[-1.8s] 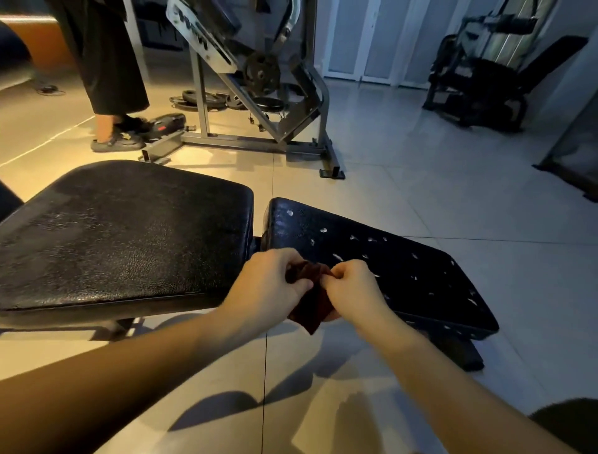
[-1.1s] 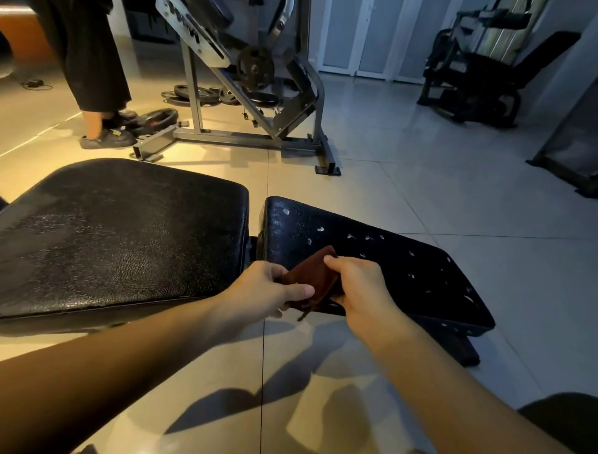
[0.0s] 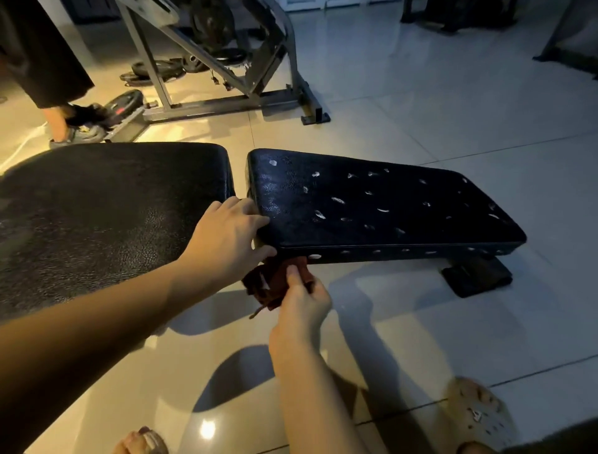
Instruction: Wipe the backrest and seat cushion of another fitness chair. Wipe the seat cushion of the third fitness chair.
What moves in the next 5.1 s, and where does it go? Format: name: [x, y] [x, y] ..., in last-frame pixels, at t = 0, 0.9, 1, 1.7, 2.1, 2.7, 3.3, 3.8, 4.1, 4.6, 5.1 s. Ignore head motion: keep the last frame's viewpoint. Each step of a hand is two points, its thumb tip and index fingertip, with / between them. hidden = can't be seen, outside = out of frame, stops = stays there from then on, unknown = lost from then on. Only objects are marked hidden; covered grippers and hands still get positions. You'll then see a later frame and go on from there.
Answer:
dark red cloth: [276, 281] [330, 268] [290, 274] [351, 266] [332, 270] [315, 274] [277, 283] [326, 274] [310, 274] [297, 269] [287, 274]
left hand: [276, 248]/[268, 217] [273, 247]/[260, 230] stops
right hand: [293, 270]/[293, 268] [345, 260]/[347, 260] [311, 261]/[314, 260] [368, 258]/[371, 259] [345, 258]/[350, 256] [328, 260]/[332, 260] [289, 267]/[291, 260] [332, 259]/[333, 260] [319, 259]/[320, 260] [297, 263]/[301, 258] [292, 261]/[301, 258]

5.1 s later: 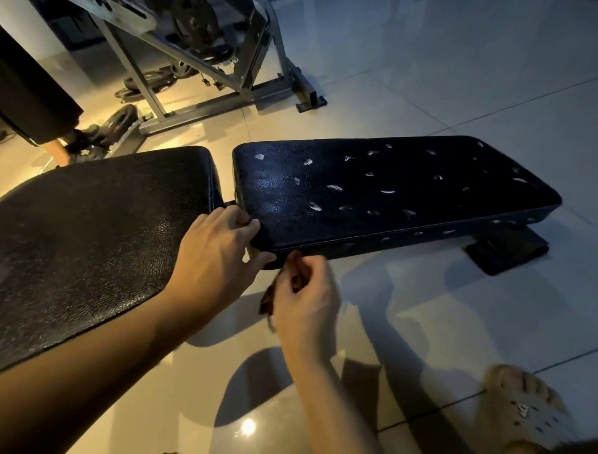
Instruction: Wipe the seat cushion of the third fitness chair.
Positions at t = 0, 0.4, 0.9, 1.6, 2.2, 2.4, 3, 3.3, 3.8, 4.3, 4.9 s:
dark red cloth: [285, 278] [296, 278] [350, 261] [335, 268] [337, 266] [311, 270] [319, 269] [309, 278] [303, 271] [331, 261] [307, 267]
right hand: [288, 263]/[298, 258] [307, 258]/[311, 257] [361, 246]/[363, 245] [350, 250]/[353, 250] [344, 258]/[346, 261] [316, 263]/[320, 261] [329, 258]/[331, 259] [318, 265]/[322, 265] [317, 260]/[324, 259] [319, 253]/[341, 248] [309, 258]/[317, 252]

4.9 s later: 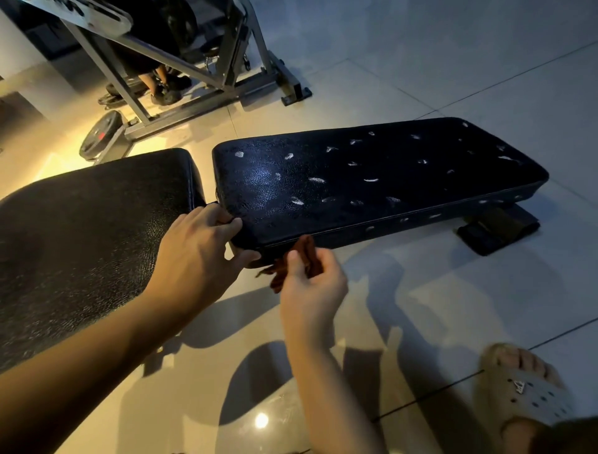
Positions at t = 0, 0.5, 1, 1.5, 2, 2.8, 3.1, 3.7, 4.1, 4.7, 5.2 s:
dark red cloth: [292, 263] [302, 257] [310, 255] [340, 253] [380, 241] [389, 234] [380, 242] [367, 239] [359, 242] [407, 231] [374, 237]
left hand: [251, 256]/[233, 231] [245, 255]/[235, 229] [246, 257]/[235, 225] [314, 243]/[308, 213] [350, 231]/[343, 209] [351, 225]/[345, 210] [354, 225]/[350, 206] [369, 205]/[370, 201] stops
right hand: [293, 254]/[300, 247] [308, 243]/[315, 242] [323, 241]/[330, 242] [353, 244]/[355, 232] [387, 225]/[400, 227] [409, 222]/[405, 224] [397, 231]/[402, 230] [377, 227]/[384, 224] [372, 230]/[380, 225] [419, 221]/[423, 218] [381, 226]/[388, 219]

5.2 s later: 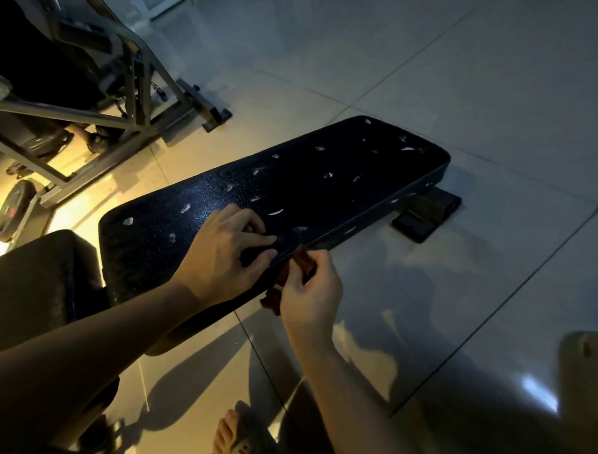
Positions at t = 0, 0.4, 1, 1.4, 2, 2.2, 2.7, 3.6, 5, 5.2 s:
dark red cloth: [288, 276] [304, 264] [315, 263] [268, 296] [280, 289] [275, 286] [346, 259] [241, 319] [355, 239] [357, 239]
left hand: [273, 248]/[274, 238] [274, 248]/[274, 238] [274, 248]/[275, 238] [275, 248]/[275, 239] [275, 247]/[274, 239] [275, 248]/[275, 238] [274, 247]/[275, 238] [271, 245]/[274, 241] [329, 238]/[322, 218] [331, 236]/[324, 219]
right hand: [292, 262]/[297, 253] [306, 257]/[312, 247] [324, 249]/[327, 243] [276, 281]/[285, 273] [299, 270]/[306, 265] [292, 273]/[300, 265] [359, 246]/[366, 240] [251, 296]/[258, 287] [366, 222]/[376, 219] [369, 225]/[374, 218]

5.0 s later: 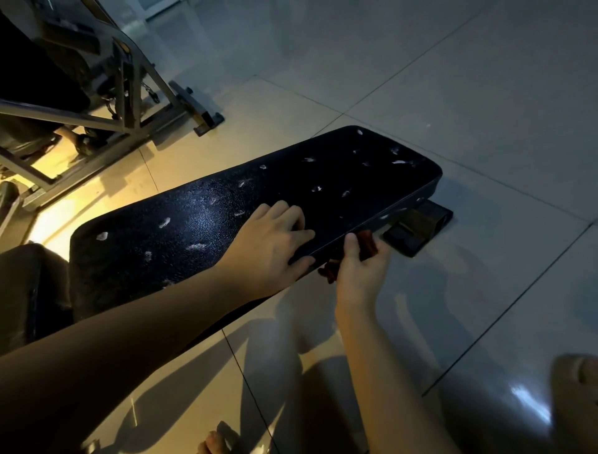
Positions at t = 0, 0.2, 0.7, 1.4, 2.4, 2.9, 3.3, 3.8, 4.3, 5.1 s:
dark red cloth: [344, 256] [346, 256] [339, 258] [323, 267] [334, 260] [323, 266] [338, 261] [319, 270] [362, 251] [309, 282]
right hand: [354, 238]/[365, 235] [358, 242]/[363, 235] [353, 246]/[357, 243] [340, 253]/[343, 247] [352, 245]/[352, 242] [345, 247]/[346, 244] [358, 244]/[360, 240] [339, 253]/[339, 247] [379, 235]/[381, 233] [323, 263]/[324, 251]

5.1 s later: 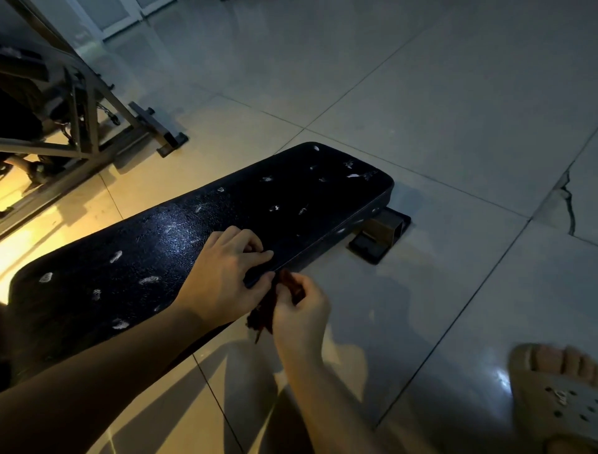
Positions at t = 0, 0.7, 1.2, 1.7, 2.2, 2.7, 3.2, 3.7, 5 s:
dark red cloth: [270, 304] [341, 246] [349, 239] [353, 239] [343, 250] [326, 260] [349, 239] [363, 234] [343, 245]
left hand: [272, 273]/[269, 256] [307, 252]/[303, 232] stops
right hand: [283, 284]/[283, 272] [356, 229]/[356, 226] [364, 222]/[361, 220] [366, 219]/[364, 218] [351, 226]/[350, 223] [336, 232]/[336, 229] [361, 215]/[362, 212] [379, 209]/[378, 210] [364, 223]/[362, 219]

